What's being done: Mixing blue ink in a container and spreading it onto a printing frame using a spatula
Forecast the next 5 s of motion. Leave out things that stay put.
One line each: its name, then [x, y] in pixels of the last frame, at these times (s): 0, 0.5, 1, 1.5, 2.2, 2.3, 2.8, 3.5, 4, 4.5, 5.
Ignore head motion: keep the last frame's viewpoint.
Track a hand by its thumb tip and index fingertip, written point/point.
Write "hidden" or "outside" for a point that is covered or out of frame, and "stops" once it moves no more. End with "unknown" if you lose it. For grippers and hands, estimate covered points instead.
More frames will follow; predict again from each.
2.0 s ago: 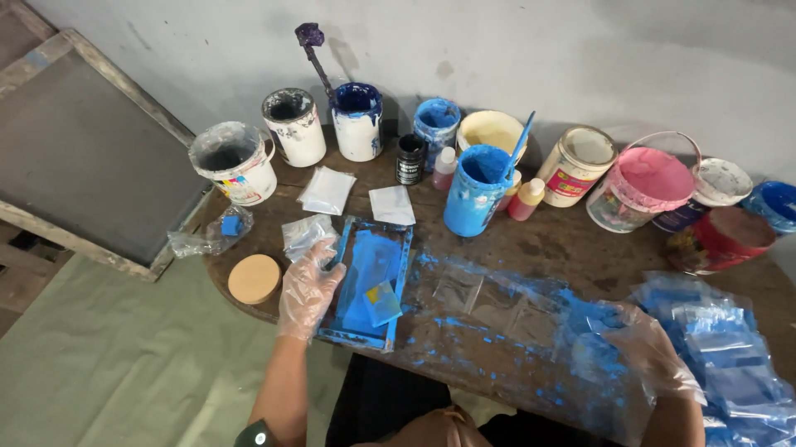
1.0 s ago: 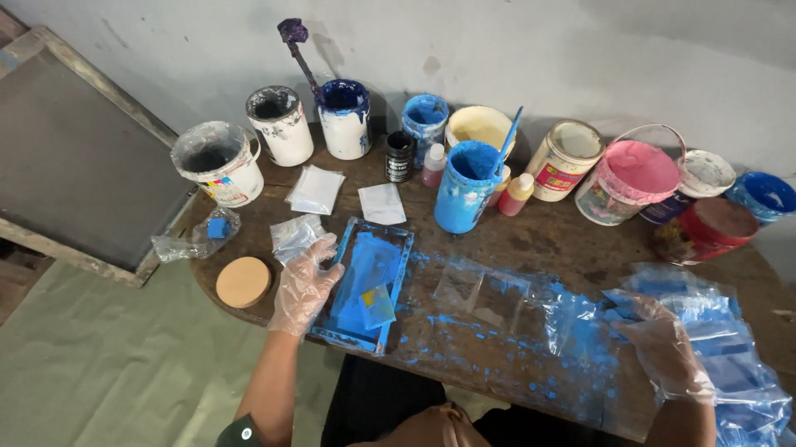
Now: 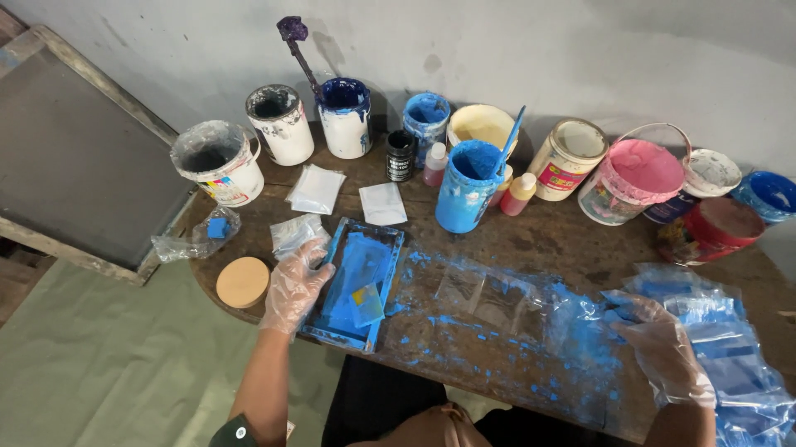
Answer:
long clear plastic strip: [501, 302] [501, 302] [501, 302] [501, 302] [518, 305] [507, 304] [486, 299] [486, 301] [507, 299] stops
ink-stained small plastic bag: [626, 312] [622, 310] [626, 307] [627, 317] [635, 326] [633, 323] [573, 305] [627, 317] [529, 283] [640, 316] [647, 320]
left hand: [331, 265]/[324, 241] [326, 257]/[318, 237] [282, 241]/[281, 238] [432, 292]/[438, 267] [448, 258]/[449, 258] [435, 263]/[435, 268] [415, 259]/[410, 265] [419, 265]/[424, 260] [506, 323]/[504, 278] [470, 291]/[454, 247] [506, 214]/[436, 168]
right hand: [605, 321]/[610, 306] [602, 320]/[607, 298] [608, 319]/[614, 295] [603, 329]/[613, 300] [615, 337]/[619, 308] [619, 335]/[617, 303] [571, 304]/[574, 284] [616, 318]/[625, 302] [560, 289]/[546, 258] [668, 354]/[659, 306] [657, 327]/[663, 311]

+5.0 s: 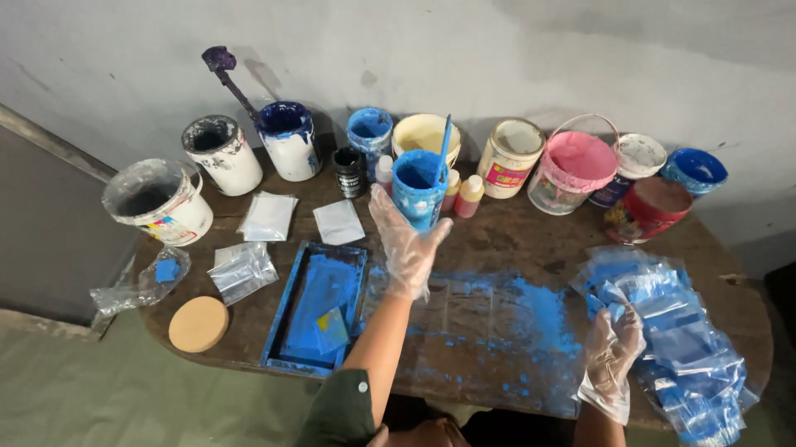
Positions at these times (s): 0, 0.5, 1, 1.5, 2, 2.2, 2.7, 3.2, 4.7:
blue ink container: [419, 190] [420, 187] [445, 203] [455, 220] [453, 227] [451, 228] [453, 235] [455, 244] [441, 237]
blue ink-coated spatula: [444, 147] [447, 147] [489, 193] [494, 236] [486, 228] [479, 223] [474, 244] [478, 251] [463, 253]
ink-stained small plastic bag: [602, 304] [574, 270] [527, 258] [506, 230] [499, 220] [491, 227] [483, 245] [487, 254] [475, 262]
left hand: [451, 222]/[378, 184] [442, 212]/[392, 162] [453, 230]/[418, 187] [456, 233]/[430, 197] [457, 239]/[436, 210] [457, 246]/[438, 210] [461, 252]/[439, 205] [463, 258]/[447, 208] [438, 251]/[439, 200]
right hand: [610, 310]/[615, 294] [579, 278]/[588, 308] [527, 268]/[529, 241] [493, 243]/[500, 223] [497, 228]/[500, 221] [480, 232]/[484, 229] [476, 249]/[484, 241] [488, 260]/[490, 250] [503, 277]/[493, 253]

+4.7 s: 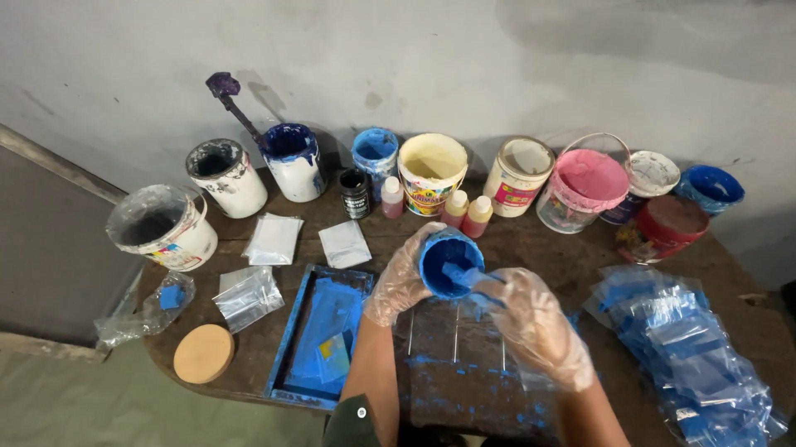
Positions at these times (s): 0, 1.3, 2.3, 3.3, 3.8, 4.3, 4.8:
blue ink-coated spatula: [473, 281] [473, 286] [485, 282] [481, 277] [468, 280] [499, 287] [482, 283]
ink-stained small plastic bag: [486, 291] [482, 292] [498, 293] [498, 298] [478, 292] [521, 314] [494, 301]
right hand: [516, 307]/[504, 282] [506, 293]/[485, 285] [519, 311]/[494, 296] [526, 316]/[493, 298] [486, 301]/[469, 288] [531, 348]/[519, 328] [512, 300]/[480, 281]

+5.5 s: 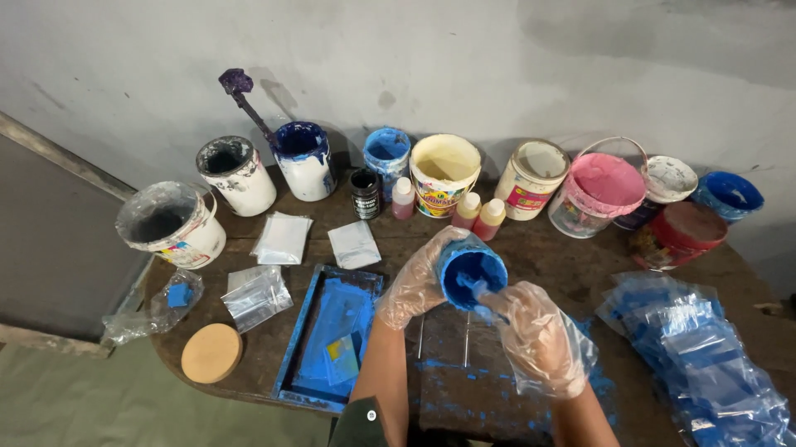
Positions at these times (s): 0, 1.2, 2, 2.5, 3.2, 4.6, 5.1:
blue ink-coated spatula: [481, 292] [505, 274] [501, 264] [491, 283] [493, 283] [495, 283] [488, 277]
ink-stained small plastic bag: [490, 307] [512, 280] [506, 271] [500, 281] [501, 285] [503, 285] [496, 283]
right hand: [502, 310]/[483, 297] [515, 286]/[513, 266] [498, 279]/[498, 267] [494, 291]/[492, 286] [504, 290]/[503, 290] [498, 293]/[496, 285] [488, 293]/[482, 280]

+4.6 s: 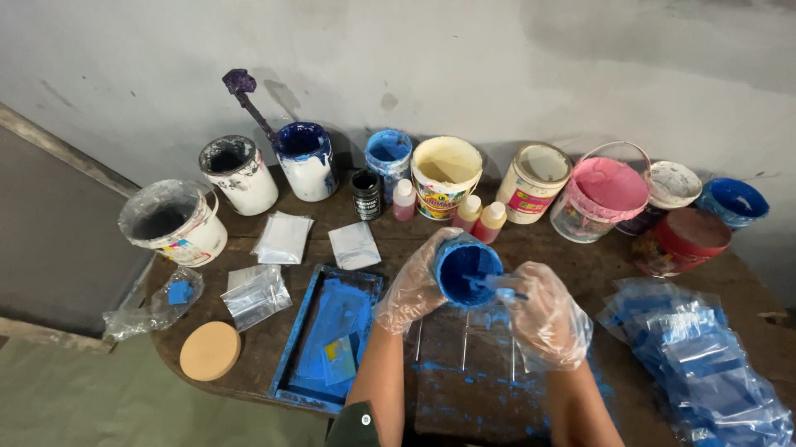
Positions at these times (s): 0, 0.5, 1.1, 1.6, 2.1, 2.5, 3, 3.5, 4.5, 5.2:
blue ink-coated spatula: [495, 286] [489, 280] [496, 293] [497, 287] [474, 304] [492, 287] [480, 293] [497, 290] stops
ink-stained small plastic bag: [504, 288] [496, 286] [503, 298] [507, 293] [481, 307] [505, 296] [487, 300] [511, 298] [507, 299] [501, 296]
left hand: [476, 290]/[465, 237] [475, 292]/[469, 237] [478, 291]/[472, 242] [470, 295]/[467, 239] [470, 292]/[467, 241] [476, 283]/[469, 248] [475, 285]/[468, 243] [470, 274]/[468, 247] [474, 289]/[468, 240] [474, 289]/[467, 238]
right hand: [499, 296]/[496, 288] [488, 296]/[482, 283] [502, 295]/[493, 295] [512, 293]/[499, 295] [491, 324]/[471, 310] [508, 303]/[498, 293] [491, 309]/[474, 295] [517, 307]/[502, 288] [514, 299]/[498, 293] [503, 300]/[490, 299]

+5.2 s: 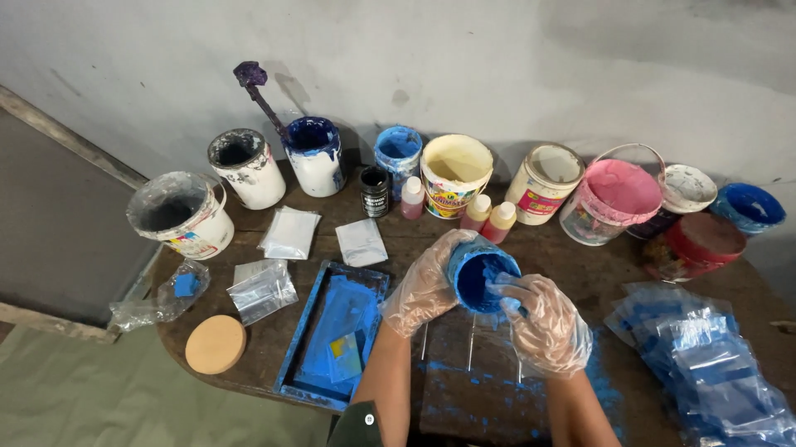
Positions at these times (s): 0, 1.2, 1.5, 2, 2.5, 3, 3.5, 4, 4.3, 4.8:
blue ink-coated spatula: [504, 292] [508, 284] [510, 289] [517, 281] [513, 283] [510, 294] [511, 293] stops
ink-stained small plastic bag: [510, 297] [516, 294] [516, 297] [532, 287] [529, 293] [518, 302] [517, 300] [530, 292] [522, 299] [521, 296]
right hand: [512, 301]/[499, 300] [510, 303]/[506, 286] [507, 300]/[507, 282] [528, 281]/[531, 285] [533, 287]/[532, 285] [508, 306]/[509, 287] [505, 297]/[507, 290] [526, 283]/[532, 284] [515, 292]/[516, 287] [524, 294]/[516, 284]

